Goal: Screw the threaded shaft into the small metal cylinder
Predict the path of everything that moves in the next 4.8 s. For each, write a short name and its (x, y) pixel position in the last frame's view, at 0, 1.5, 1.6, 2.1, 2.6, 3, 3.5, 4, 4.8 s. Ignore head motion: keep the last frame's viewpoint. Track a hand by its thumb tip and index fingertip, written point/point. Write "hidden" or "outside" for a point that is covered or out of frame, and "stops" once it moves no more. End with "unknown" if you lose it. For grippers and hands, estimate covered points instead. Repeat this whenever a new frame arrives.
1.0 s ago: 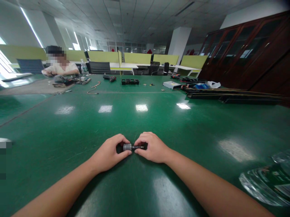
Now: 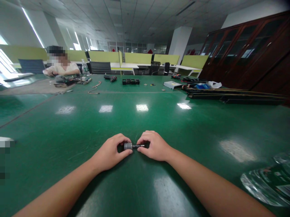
small metal cylinder with shaft: (128, 146) (127, 146) (128, 146) (127, 146) (128, 146) (128, 146) (127, 148) (128, 154) (126, 156)
black spiral threaded shaft piece: (143, 145) (141, 146) (141, 146) (140, 146) (141, 146) (141, 146) (140, 147) (140, 150) (140, 154)
left hand: (131, 151)/(131, 146) (129, 149)/(128, 147) (129, 149)/(129, 146) (130, 148)/(130, 146) (130, 149)/(130, 146) (130, 149)/(129, 147) (130, 151)/(129, 147) (130, 159)/(129, 153) (127, 161)/(127, 157)
right hand: (139, 149)/(138, 147) (137, 149)/(134, 147) (137, 150)/(134, 147) (136, 150)/(134, 147) (137, 150)/(134, 148) (137, 151)/(135, 148) (135, 151)/(132, 149) (135, 156)/(131, 155) (134, 159)/(132, 157)

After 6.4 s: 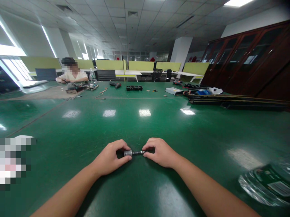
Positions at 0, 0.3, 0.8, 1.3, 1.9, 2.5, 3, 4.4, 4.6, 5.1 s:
black spiral threaded shaft piece: (149, 151) (144, 155) (144, 155) (144, 155) (145, 155) (145, 156) (146, 155) (151, 151) (149, 151) (144, 154)
right hand: (144, 154)/(142, 152) (139, 160)/(136, 155) (138, 159)/(136, 156) (138, 160)/(136, 156) (140, 160)/(137, 157) (142, 159)/(138, 157) (142, 160)/(140, 157) (146, 154)/(146, 152) (143, 156)/(142, 153) (139, 158)/(136, 155)

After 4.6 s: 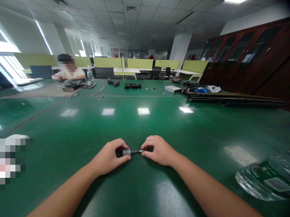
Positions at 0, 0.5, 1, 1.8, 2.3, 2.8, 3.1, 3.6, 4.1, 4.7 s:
black spiral threaded shaft piece: (147, 149) (142, 153) (142, 154) (143, 155) (144, 154) (146, 153) (147, 152) (150, 145) (143, 151) (142, 154)
right hand: (142, 154)/(141, 152) (137, 156)/(134, 154) (136, 158)/(134, 155) (138, 161)/(136, 156) (139, 160)/(138, 156) (141, 158)/(140, 155) (142, 156)/(141, 154) (147, 150)/(145, 148) (139, 156)/(136, 152) (137, 159)/(134, 155)

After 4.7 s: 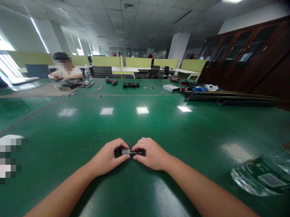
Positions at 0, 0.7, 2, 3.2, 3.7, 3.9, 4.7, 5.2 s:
right hand: (134, 158)/(132, 154) (135, 157)/(132, 154) (140, 156)/(139, 154) (137, 157)/(132, 152) (136, 159)/(133, 155) stops

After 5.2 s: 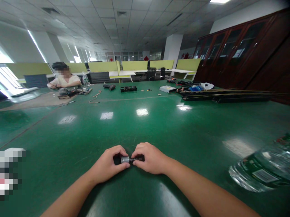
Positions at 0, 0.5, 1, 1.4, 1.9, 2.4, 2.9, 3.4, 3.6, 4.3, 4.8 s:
black spiral threaded shaft piece: (138, 159) (139, 159) (141, 157) (142, 156) (145, 152) (147, 151) (140, 156) (137, 158) (138, 158) (140, 158) (143, 155)
right hand: (135, 164)/(132, 161) (136, 164)/(134, 161) (138, 163)/(137, 160) (139, 161)/(138, 159) (142, 157)/(141, 155) (142, 156)/(141, 154) (135, 162)/(130, 157) (132, 163)/(130, 160) (132, 163)/(131, 160) (135, 164)/(134, 160) (137, 160)/(136, 158)

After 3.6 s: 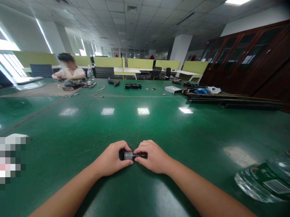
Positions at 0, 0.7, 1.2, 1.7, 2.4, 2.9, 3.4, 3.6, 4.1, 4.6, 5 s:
black spiral threaded shaft piece: (141, 155) (143, 155) (146, 152) (149, 149) (146, 150) (143, 152) stops
left hand: (130, 161)/(130, 155) (131, 162)/(129, 155) (131, 159)/(129, 154) (131, 159)/(129, 153) (131, 158)/(129, 153) (131, 155)/(131, 151) (132, 159)/(130, 154) (132, 159)/(130, 153) unknown
right hand: (135, 160)/(133, 157) (138, 161)/(137, 156) (140, 157)/(139, 155) (145, 153)/(144, 151) (141, 155)/(139, 151) (139, 156)/(136, 153) (137, 158)/(135, 154) stops

